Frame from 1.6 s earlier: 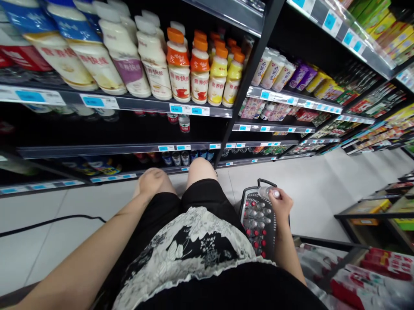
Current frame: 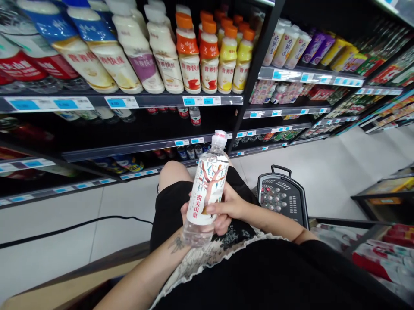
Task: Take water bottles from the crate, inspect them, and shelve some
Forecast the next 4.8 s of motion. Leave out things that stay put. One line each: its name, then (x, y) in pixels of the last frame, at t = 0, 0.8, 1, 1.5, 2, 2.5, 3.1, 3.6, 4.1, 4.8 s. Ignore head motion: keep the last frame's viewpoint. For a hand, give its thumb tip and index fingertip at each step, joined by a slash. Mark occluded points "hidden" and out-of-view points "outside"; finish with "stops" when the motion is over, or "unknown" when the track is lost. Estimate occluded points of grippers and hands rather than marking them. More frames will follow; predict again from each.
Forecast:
pink-capped water bottle with white label: (208, 189) (225, 181) (233, 182) (223, 185) (225, 189) (229, 190) (232, 190) (229, 192) (223, 192) (221, 193)
left hand: (193, 198)/(226, 200) (221, 208)/(213, 187) (212, 208)/(236, 204) (227, 224)/(236, 201) (230, 230)/(239, 206) (233, 236)/(244, 208) (235, 239)/(246, 210) (231, 241)/(242, 210) (225, 243)/(238, 210) (223, 242)/(236, 210)
right hand: (202, 214)/(197, 186) (238, 163)/(217, 165) (257, 150)/(218, 162) (218, 149)/(194, 168) (221, 158)/(193, 172) (226, 156)/(193, 177) (226, 157)/(197, 181) (216, 161)/(194, 185) (210, 160)/(185, 189) (208, 161)/(185, 188)

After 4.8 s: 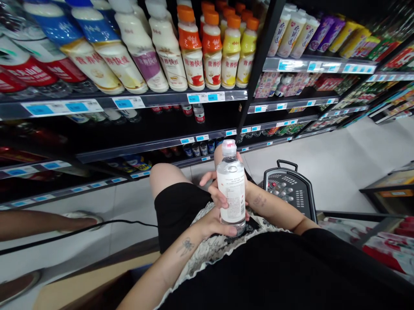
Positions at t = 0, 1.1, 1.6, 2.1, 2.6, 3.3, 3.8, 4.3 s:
pink-capped water bottle with white label: (231, 189) (216, 175) (219, 174) (221, 174) (220, 175) (219, 174) (217, 174) (214, 174)
left hand: (235, 235)/(246, 205) (194, 208)/(225, 203) (199, 209)/(229, 200) (203, 210)/(230, 200) (203, 210)/(231, 200) (201, 209)/(229, 200) (199, 209)/(228, 199) (197, 209)/(227, 199)
right hand: (216, 157)/(196, 185) (234, 151)/(224, 147) (235, 149)/(224, 147) (236, 148)/(223, 146) (236, 148)/(224, 146) (235, 148)/(222, 145) (233, 148)/(221, 145) (229, 151)/(218, 145)

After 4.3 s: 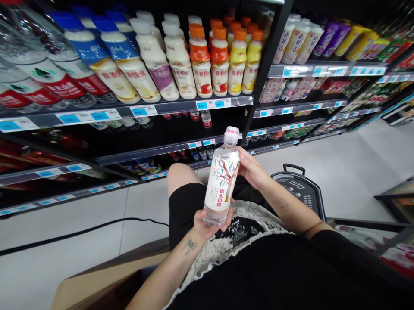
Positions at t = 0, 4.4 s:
left hand: (205, 211)/(233, 202) (209, 171)/(211, 169)
right hand: (235, 155)/(225, 150) (211, 177)/(208, 178)

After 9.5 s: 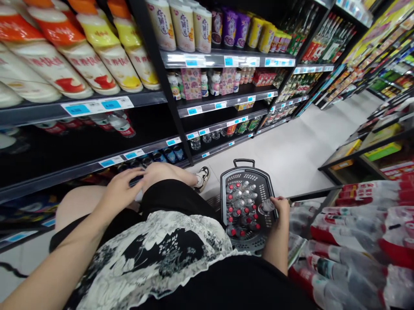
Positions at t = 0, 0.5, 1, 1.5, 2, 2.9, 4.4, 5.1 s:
small red-capped water bottle: (267, 207) (222, 161) (168, 169) (121, 219) (126, 228) (136, 207) (105, 229) (94, 246)
left hand: (146, 180)/(148, 176) (212, 179)/(215, 151) (182, 187)/(184, 180) (114, 275)/(157, 228) (118, 299)/(162, 233) (142, 256)/(134, 194) (113, 241)/(149, 208) (97, 292)/(131, 215)
right hand: (271, 198)/(274, 202) (235, 161)/(235, 158) (193, 163)/(200, 148) (135, 209)/(128, 191) (140, 250)/(151, 198) (160, 218)/(158, 192) (116, 278)/(85, 263) (114, 302)/(121, 248)

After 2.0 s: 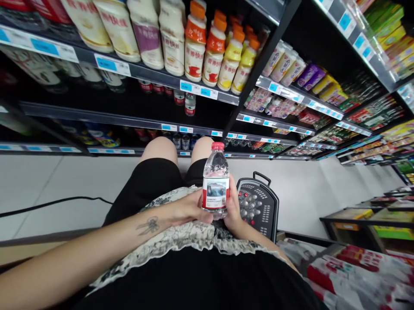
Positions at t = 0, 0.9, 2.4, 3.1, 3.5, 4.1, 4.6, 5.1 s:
small red-capped water bottle: (215, 182) (220, 171) (204, 175) (196, 182) (196, 188) (195, 192) (195, 193) (186, 171)
left hand: (216, 222)/(232, 197) (223, 204)/(218, 162) (205, 186)/(218, 176) (196, 212)/(219, 174) (193, 223)/(221, 183) (189, 228)/(223, 189) (189, 228)/(223, 188) (193, 171)/(202, 165)
right hand: (228, 199)/(223, 170) (233, 186)/(230, 168) (201, 210)/(215, 189) (198, 225)/(208, 193) (192, 234)/(209, 198) (190, 239)/(208, 200) (192, 235)/(207, 201) (197, 189)/(194, 186)

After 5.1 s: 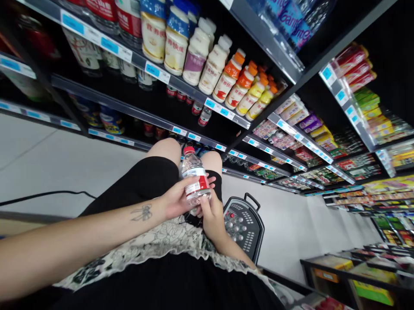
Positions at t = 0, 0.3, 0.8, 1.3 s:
small red-capped water bottle: (195, 177) (187, 170) (187, 158) (178, 159)
left hand: (202, 179)/(210, 175) (192, 170)/(201, 170) (190, 157)/(192, 160) (177, 146)/(177, 150)
right hand: (201, 197)/(198, 194) (202, 185)/(193, 187) (189, 179)/(200, 174) (190, 183)/(189, 171)

